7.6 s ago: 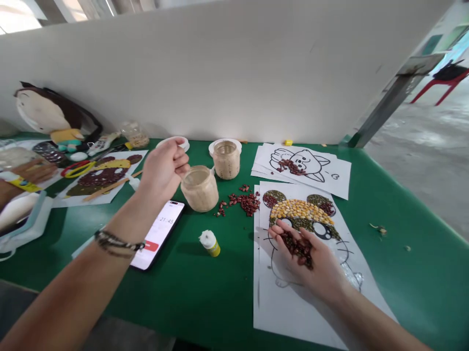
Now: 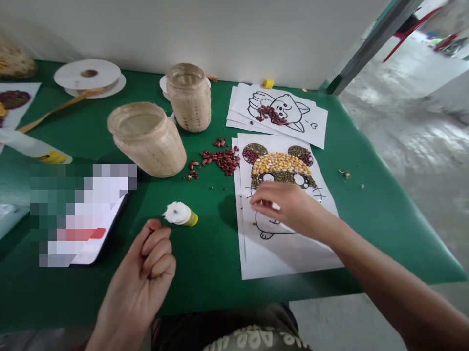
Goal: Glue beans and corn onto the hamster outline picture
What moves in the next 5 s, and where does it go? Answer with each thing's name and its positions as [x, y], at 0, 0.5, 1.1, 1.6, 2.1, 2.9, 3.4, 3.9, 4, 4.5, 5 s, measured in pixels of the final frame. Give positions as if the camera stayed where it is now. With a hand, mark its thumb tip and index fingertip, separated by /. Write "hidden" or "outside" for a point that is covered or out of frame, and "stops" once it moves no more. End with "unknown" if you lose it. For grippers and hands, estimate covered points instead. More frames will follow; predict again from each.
left hand: [153, 232]/[147, 227] [161, 216]/[156, 219] [170, 211]/[164, 223] [173, 208]/[170, 219] [175, 207]/[173, 218] [173, 205]/[176, 208] [176, 209]/[176, 216] [183, 207]/[177, 221] stops
right hand: [253, 204]/[252, 208] [257, 224]/[250, 228] [199, 213]/[190, 218] [199, 212]/[185, 208] [208, 219]/[191, 211] [218, 202]/[208, 192] [281, 194]/[278, 193] [289, 185]/[286, 185] [279, 187]/[276, 187] [263, 188]/[262, 191] [265, 190]/[262, 193]

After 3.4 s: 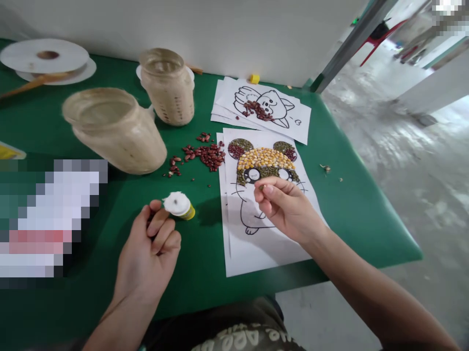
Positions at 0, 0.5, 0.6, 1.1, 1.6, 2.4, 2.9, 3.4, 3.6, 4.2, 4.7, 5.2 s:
right hand: [261, 188]/[259, 187] [273, 180]/[270, 180] [263, 182]/[260, 182] [248, 183]/[247, 186] [249, 186]/[246, 189] [250, 185]/[247, 190] [251, 186]/[248, 190] [278, 169]/[287, 189] [264, 178]/[272, 185] [256, 207]/[259, 209] [237, 208]/[226, 208] [240, 207]/[232, 208]

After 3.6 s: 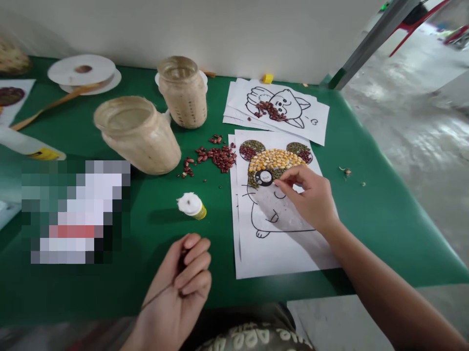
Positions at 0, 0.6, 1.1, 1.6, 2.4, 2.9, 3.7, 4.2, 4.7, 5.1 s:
left hand: [195, 243]/[183, 246] [230, 218]/[239, 209] [227, 215]/[235, 205] [227, 214]/[236, 202] [224, 214]/[230, 204] [226, 215]/[231, 205] [223, 214]/[230, 201] [225, 215]/[230, 205] [226, 214]/[232, 204] [225, 215]/[232, 201]
right hand: [277, 180]/[286, 188] [268, 210]/[272, 213] [248, 210]/[237, 210] [252, 209]/[243, 209] [241, 195]/[239, 194] [226, 150]/[215, 154] [232, 203]/[223, 200] [235, 212]/[228, 215] [245, 216]/[233, 219] [243, 222]/[235, 221]

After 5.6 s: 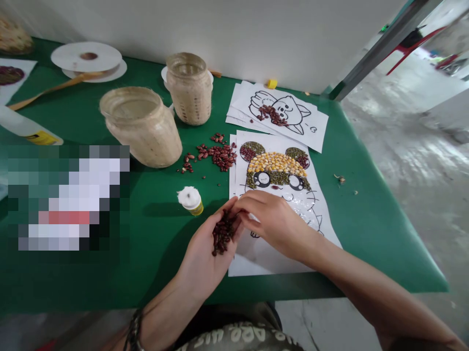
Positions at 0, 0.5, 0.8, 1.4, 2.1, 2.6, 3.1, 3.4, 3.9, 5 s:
right hand: [244, 214]/[234, 216] [258, 205]/[253, 207] [256, 202]/[249, 205] [251, 203]/[246, 207] [234, 219]/[228, 219] [245, 204]/[243, 206] [247, 210]/[240, 209] [226, 236]/[218, 230] [249, 212]/[249, 206] [260, 175]/[262, 188]

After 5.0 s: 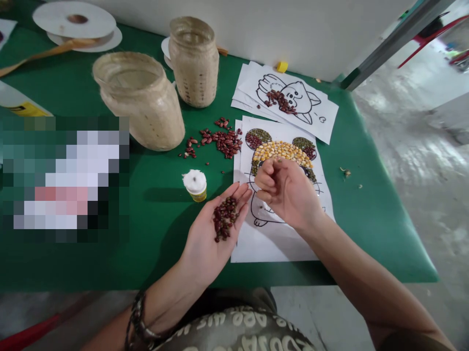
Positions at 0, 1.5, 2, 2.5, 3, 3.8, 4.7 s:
right hand: [270, 162]/[272, 176] [265, 166]/[266, 182] [235, 210]/[227, 210] [264, 166]/[264, 177] [262, 176]/[246, 172] [260, 226]/[253, 226] [274, 165]/[271, 175]

